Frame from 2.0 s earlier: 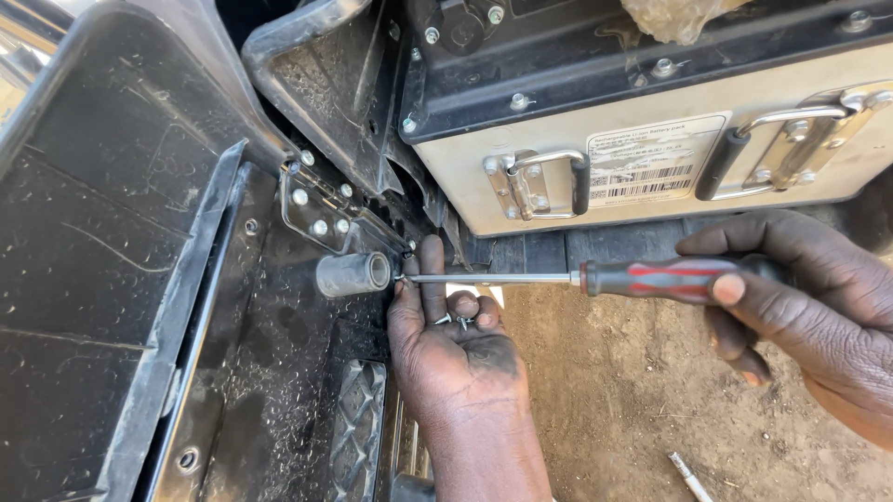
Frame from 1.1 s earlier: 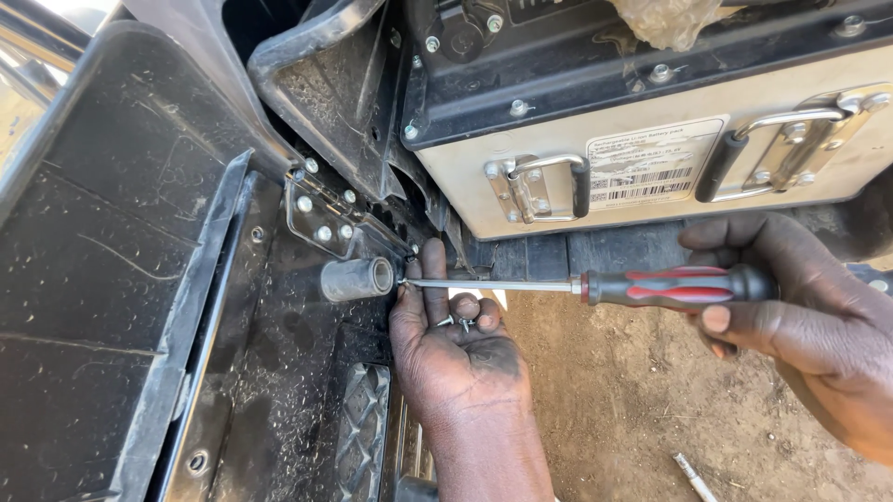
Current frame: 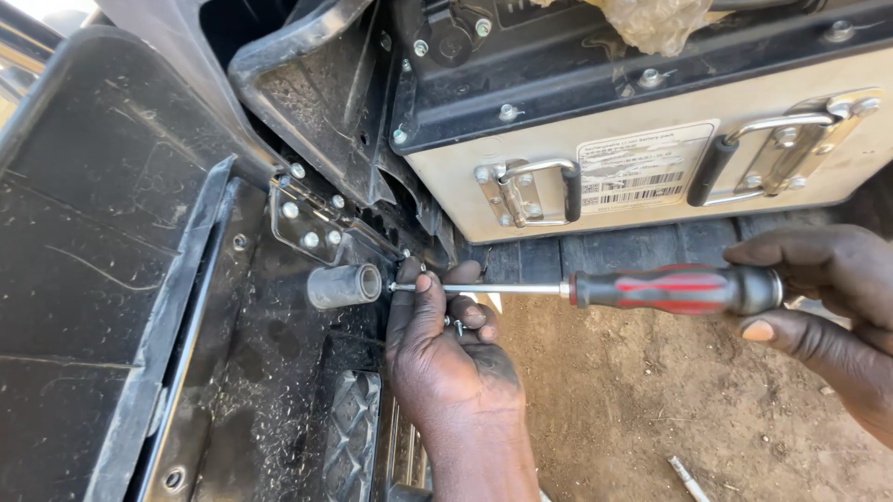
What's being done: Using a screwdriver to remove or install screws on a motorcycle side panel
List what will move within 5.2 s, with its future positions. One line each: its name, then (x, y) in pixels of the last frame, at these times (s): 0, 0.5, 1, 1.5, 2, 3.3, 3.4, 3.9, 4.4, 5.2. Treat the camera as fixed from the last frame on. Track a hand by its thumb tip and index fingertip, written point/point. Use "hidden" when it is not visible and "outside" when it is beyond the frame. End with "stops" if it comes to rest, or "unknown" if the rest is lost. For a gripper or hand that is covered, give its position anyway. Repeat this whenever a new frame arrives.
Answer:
red and black screwdriver: (604, 290) (601, 294) (597, 298) (595, 312) (592, 311) (583, 326) (573, 326) (581, 317) (584, 327) (578, 329)
small silver screw: (459, 326) (453, 322) (452, 323) (435, 318) (435, 317) (429, 324) (434, 326) (431, 326) (449, 338) (447, 338)
right hand: (754, 326)/(748, 248) (747, 339)/(723, 266) (735, 347)/(718, 269) (705, 368)/(669, 284) (684, 367)/(662, 282) (645, 380)/(593, 311) (626, 343)/(589, 341) (637, 350)/(579, 303) (617, 359)/(595, 333) (605, 369)/(565, 311)

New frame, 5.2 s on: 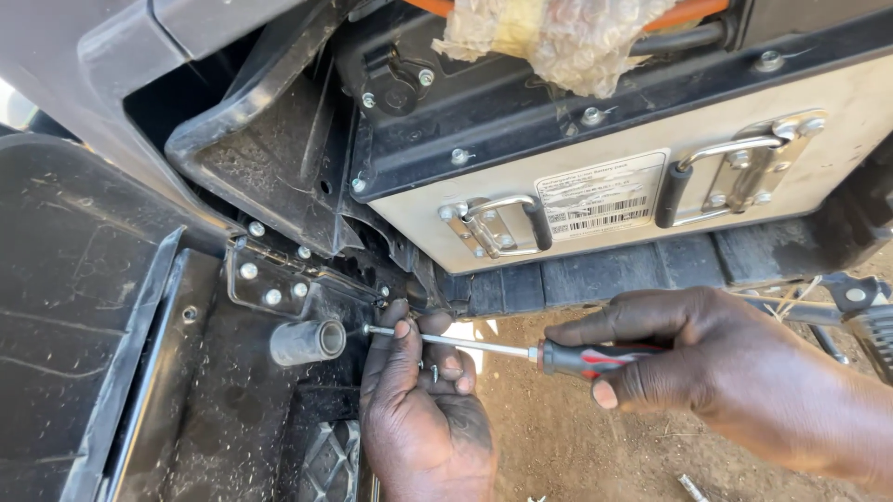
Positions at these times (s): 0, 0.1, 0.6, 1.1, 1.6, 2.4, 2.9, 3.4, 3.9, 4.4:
red and black screwdriver: (562, 357) (564, 358) (755, 386) (851, 427) (847, 452) (822, 457) (775, 448) (773, 456) (685, 388) (563, 320)
small silver screw: hidden hidden (546, 409) (557, 413) hidden hidden (492, 373) (486, 373) (425, 349) (339, 326)
small silver screw: (434, 372) (437, 371) (564, 433) (583, 422) (566, 459) (540, 435) (527, 423) (528, 421) (471, 395) (408, 353)
left hand: (407, 328)/(403, 309) (410, 325)/(404, 308) (544, 439)/(542, 378) (588, 441)/(553, 376) (515, 393)/(539, 400) (519, 384)/(521, 371) (471, 373)/(492, 362) (465, 372)/(484, 367) (408, 347)/(424, 337) (356, 327)/(350, 310)
right hand: (590, 397)/(549, 337) (586, 395)/(547, 339) (842, 445)/(771, 356) outside/(865, 403) outside/(860, 422) outside/(824, 433) outside/(786, 420) (834, 494)/(780, 419) (820, 451)/(789, 375) (652, 342)/(627, 299)

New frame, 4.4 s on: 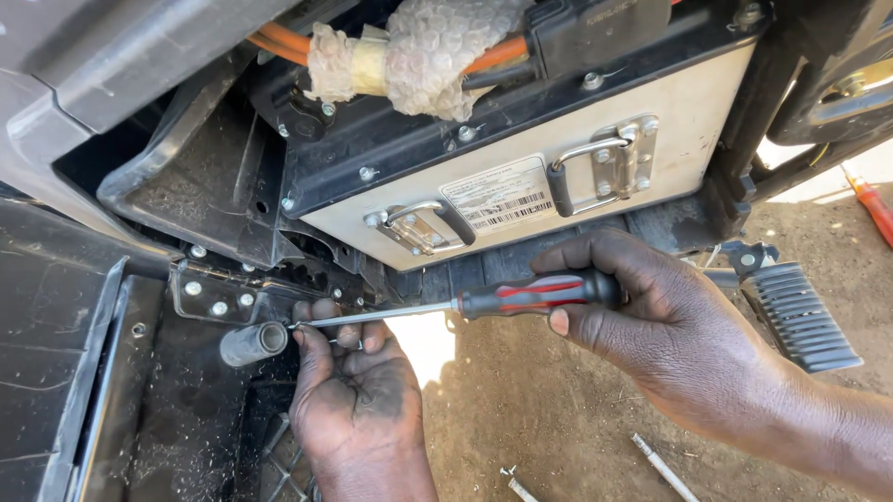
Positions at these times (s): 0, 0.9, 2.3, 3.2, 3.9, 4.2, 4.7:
red and black screwdriver: (477, 303) (466, 294) (460, 298) (456, 303) (465, 304) (466, 299) (449, 293)
small silver screw: (360, 344) (357, 340) (385, 339) (378, 338) (373, 342) stops
left hand: (309, 325)/(302, 310) (310, 323)/(301, 305) (359, 308)/(298, 294) (345, 306)/(301, 293) (338, 309)/(305, 295) (342, 307)/(309, 293) (330, 312)/(309, 295)
right hand: (550, 315)/(531, 279) (562, 307)/(540, 264) (589, 240)/(620, 337) (603, 323)/(580, 256) (576, 321)/(560, 252) (595, 251)/(603, 344) (574, 300)/(549, 238)

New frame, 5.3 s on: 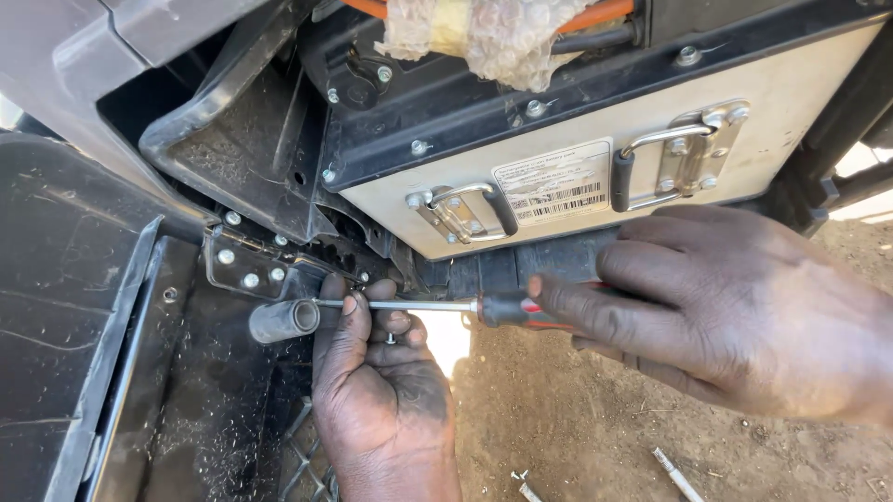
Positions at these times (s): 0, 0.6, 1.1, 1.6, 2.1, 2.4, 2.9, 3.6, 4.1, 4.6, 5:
red and black screwdriver: (502, 308) (502, 288) (492, 296) (495, 292) (681, 276) (874, 310) outside outside outside outside outside
small silver screw: hidden hidden hidden hidden hidden hidden hidden (268, 457) (269, 451) (260, 445) (260, 437)
small silver screw: (391, 339) (396, 334) (396, 338) (396, 334) (448, 369) (477, 414) outside hidden hidden hidden hidden
left hand: (358, 300)/(337, 282) (362, 295)/(338, 273) (360, 300)/(338, 277) (354, 295)/(336, 274) (432, 357)/(415, 312) (437, 352)/(437, 317) (350, 431)/(345, 401) (230, 456)/(260, 433) (230, 448)/(254, 435) (232, 444)/(251, 433) (233, 443)/(250, 420)
right hand: (595, 330)/(541, 277) (571, 270)/(574, 305) (572, 326)/(481, 289) (496, 299)/(452, 244) (785, 313)/(690, 240) outside outside outside outside outside outside

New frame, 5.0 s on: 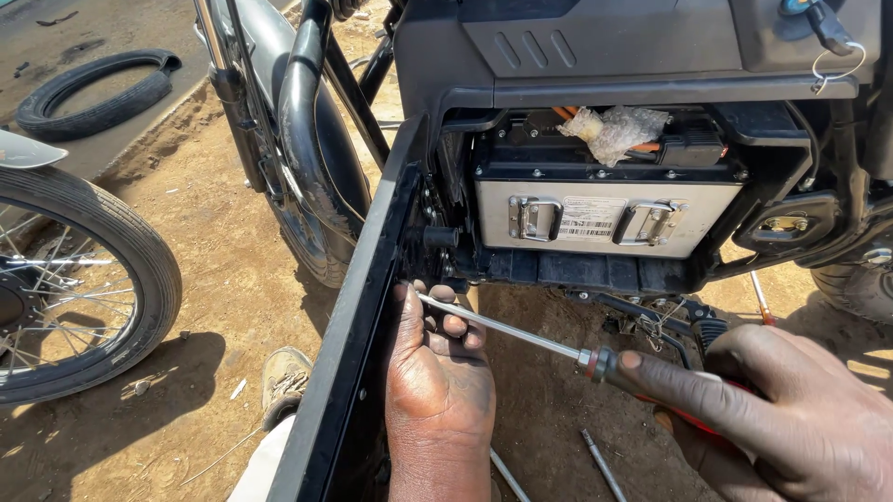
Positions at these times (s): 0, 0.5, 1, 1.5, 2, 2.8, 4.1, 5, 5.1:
red and black screwdriver: (610, 367) (594, 343) (595, 325) (592, 314) (596, 316) (603, 322) (596, 321) (596, 324) (587, 327)
small silver screw: (420, 296) (405, 287) stops
left hand: (407, 293)/(414, 286) (418, 299)/(416, 287) (413, 295)/(407, 285) (421, 288)/(427, 277) (420, 287)/(420, 275) (439, 281)/(456, 284) (436, 279)/(463, 285) (429, 274)/(457, 286) (426, 277)/(457, 287)
right hand: (682, 409)/(629, 350) (635, 395)/(608, 324) (681, 369)/(671, 296) (698, 279)/(659, 309) (750, 327)/(706, 338) (731, 382)/(718, 292) (719, 384)/(708, 313) (714, 384)/(712, 315) (709, 378)/(697, 331)

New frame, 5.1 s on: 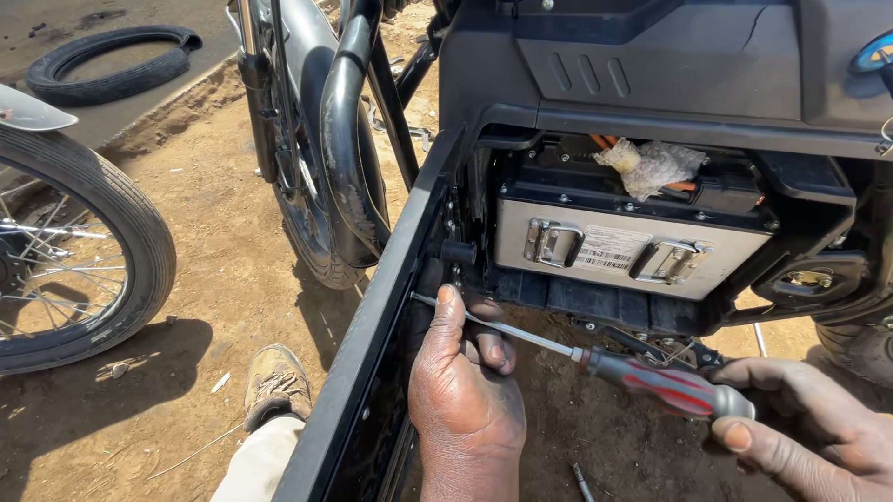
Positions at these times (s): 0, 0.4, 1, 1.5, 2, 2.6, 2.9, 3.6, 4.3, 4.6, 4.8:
red and black screwdriver: (600, 363) (606, 369) (599, 372) (598, 382) (591, 371) (640, 359) (714, 356) (722, 382) stops
small silver screw: hidden hidden hidden hidden hidden (486, 337) (537, 371) (516, 375) (500, 320) stops
left hand: (443, 292)/(474, 307) (440, 292)/(474, 311) (433, 294)/(468, 314) (434, 295)/(470, 315) (430, 296)/(452, 299) (441, 301)/(457, 275) (539, 382)/(527, 328) (522, 383)/(522, 363) (489, 320)/(501, 316) stops
right hand: (726, 432)/(715, 380) (694, 452)/(697, 376) (697, 391)/(647, 366) (655, 411)/(626, 347) (639, 412)/(590, 351) (671, 395)/(634, 344) (759, 403)/(725, 343) (766, 428)/(730, 365) (766, 445)/(723, 371) (768, 440)/(724, 370) (773, 443)/(729, 363)

